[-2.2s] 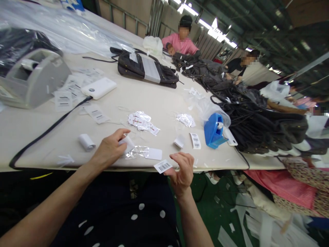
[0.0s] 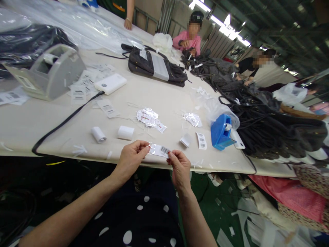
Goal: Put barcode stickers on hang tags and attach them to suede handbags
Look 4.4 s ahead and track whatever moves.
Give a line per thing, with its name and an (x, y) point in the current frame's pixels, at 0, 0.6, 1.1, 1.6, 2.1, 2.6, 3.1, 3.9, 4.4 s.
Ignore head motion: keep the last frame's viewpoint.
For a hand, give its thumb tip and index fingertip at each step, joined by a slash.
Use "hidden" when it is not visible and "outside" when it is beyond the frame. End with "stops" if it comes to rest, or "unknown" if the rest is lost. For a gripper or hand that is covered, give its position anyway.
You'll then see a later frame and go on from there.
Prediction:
white hang tag with string: (155, 150) (155, 150) (155, 150) (156, 149) (156, 147) (157, 147) (157, 147) (158, 147) (163, 153)
left hand: (152, 148)/(151, 147) (157, 152)/(155, 156) (154, 155)/(155, 153) unknown
right hand: (171, 153)/(170, 155) (170, 156)/(169, 151) (163, 155)/(160, 158) (168, 148)/(168, 151) (165, 149)/(164, 151) (165, 149)/(164, 151) (164, 149)/(164, 151) (160, 157)/(160, 148) (166, 160)/(166, 151)

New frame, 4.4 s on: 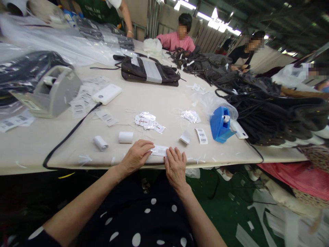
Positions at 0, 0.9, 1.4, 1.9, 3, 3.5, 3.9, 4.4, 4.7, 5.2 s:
white barcode sticker: (161, 151) (155, 150) (156, 153) hidden (168, 154) (179, 147) hidden hidden hidden hidden
white hang tag with string: (158, 151) (154, 151) (155, 155) (155, 156) (164, 154) (177, 146) (194, 117) hidden hidden hidden
left hand: (150, 151)/(155, 147) (149, 153)/(146, 147) (151, 154)/(150, 149) (159, 153)/(156, 147) (156, 158)/(154, 157) (152, 145)/(149, 149) (148, 147)/(150, 144) (144, 128)/(149, 127) (139, 123)/(143, 121) (149, 133)/(152, 135)
right hand: (167, 159)/(166, 150) (164, 158)/(165, 148) (161, 158)/(161, 150) (161, 157)/(159, 152) (173, 151)/(172, 151) (185, 143)/(185, 145) (204, 109)/(199, 114) (172, 149)/(170, 143) (171, 152)/(167, 147) (173, 146)/(166, 146)

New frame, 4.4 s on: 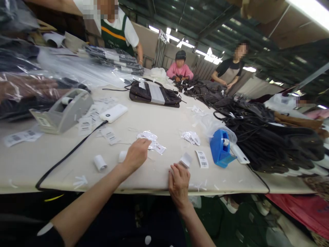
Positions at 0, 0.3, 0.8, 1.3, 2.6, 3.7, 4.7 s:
white hang tag with string: hidden hidden (160, 158) (168, 179) (163, 175) (163, 174) (169, 175)
curled strip of barcode stickers: (186, 161) (186, 161) (186, 161) (186, 161) (186, 161) (188, 160) (166, 184)
left hand: (147, 149)/(151, 148) (141, 143)/(145, 141) (152, 156)/(154, 158) (158, 178)/(155, 181) (152, 170)/(149, 174) (147, 179)/(158, 180) (168, 188)/(166, 188)
right hand: (173, 174)/(171, 167) (171, 177)/(168, 170) (174, 171)/(167, 170) (173, 176)/(172, 176) (174, 172)/(172, 177) (186, 166)/(187, 164) (176, 181)/(176, 175)

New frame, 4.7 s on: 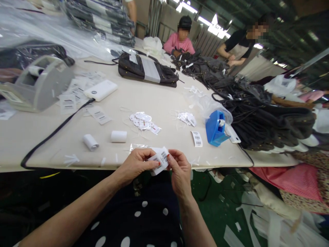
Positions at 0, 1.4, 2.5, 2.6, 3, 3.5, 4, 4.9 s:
curled strip of barcode stickers: (159, 161) (170, 145) (174, 136) stops
white barcode sticker: (163, 156) (184, 163) (170, 162) (169, 164) (164, 163) (163, 163) (159, 162) (163, 152)
left hand: (161, 163)/(160, 163) (172, 144)/(171, 148) (171, 160)/(164, 164) (170, 162)/(163, 166) (165, 162)/(160, 167) (163, 162)/(158, 167) (159, 156)/(157, 166) (150, 155)/(153, 155)
right hand: (170, 157)/(170, 152) (188, 167)/(194, 149) (185, 162)/(181, 159) (180, 162)/(176, 164) (185, 159)/(182, 162) (185, 165)/(181, 172) (174, 168)/(170, 167) (169, 152)/(167, 155)

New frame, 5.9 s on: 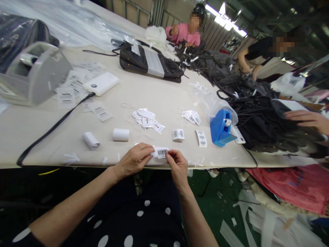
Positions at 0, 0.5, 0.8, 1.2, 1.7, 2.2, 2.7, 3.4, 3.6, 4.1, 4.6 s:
white hang tag with string: (158, 151) (164, 153) (164, 153) (164, 153) (158, 151) (157, 152) (158, 152) (158, 154) (160, 155) (157, 154) (150, 154)
white barcode sticker: (162, 153) (162, 160) (161, 156) (165, 154) (162, 152) (160, 152) (160, 153) (161, 154) (161, 155) (161, 155) (153, 155)
left hand: (151, 155)/(155, 153) (158, 157)/(159, 160) (156, 151)/(155, 151) (153, 154)/(155, 149) (151, 157)/(155, 157) (151, 157)/(155, 157) (151, 157)/(157, 156) (152, 158)/(157, 156) (152, 157)/(157, 154) (148, 157)/(151, 147) (148, 157)/(150, 145)
right hand: (168, 155)/(167, 154) (166, 162)/(163, 157) (169, 160)/(169, 156) (171, 156)/(171, 157) (165, 150)/(168, 153) (164, 150)/(167, 153) (166, 151)/(166, 152) (157, 162)/(158, 151) (164, 163)/(165, 153) (163, 162)/(165, 152) (161, 161)/(161, 150)

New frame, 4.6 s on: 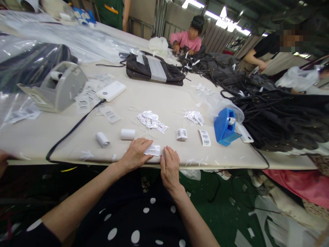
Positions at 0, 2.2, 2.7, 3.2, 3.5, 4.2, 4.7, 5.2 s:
white hang tag with string: (153, 150) hidden (164, 154) (171, 151) (183, 135) hidden hidden hidden
white barcode sticker: (155, 151) hidden (167, 154) (176, 150) (187, 134) hidden hidden hidden
white hang tag with red print: hidden hidden hidden hidden hidden hidden (151, 120) (161, 139)

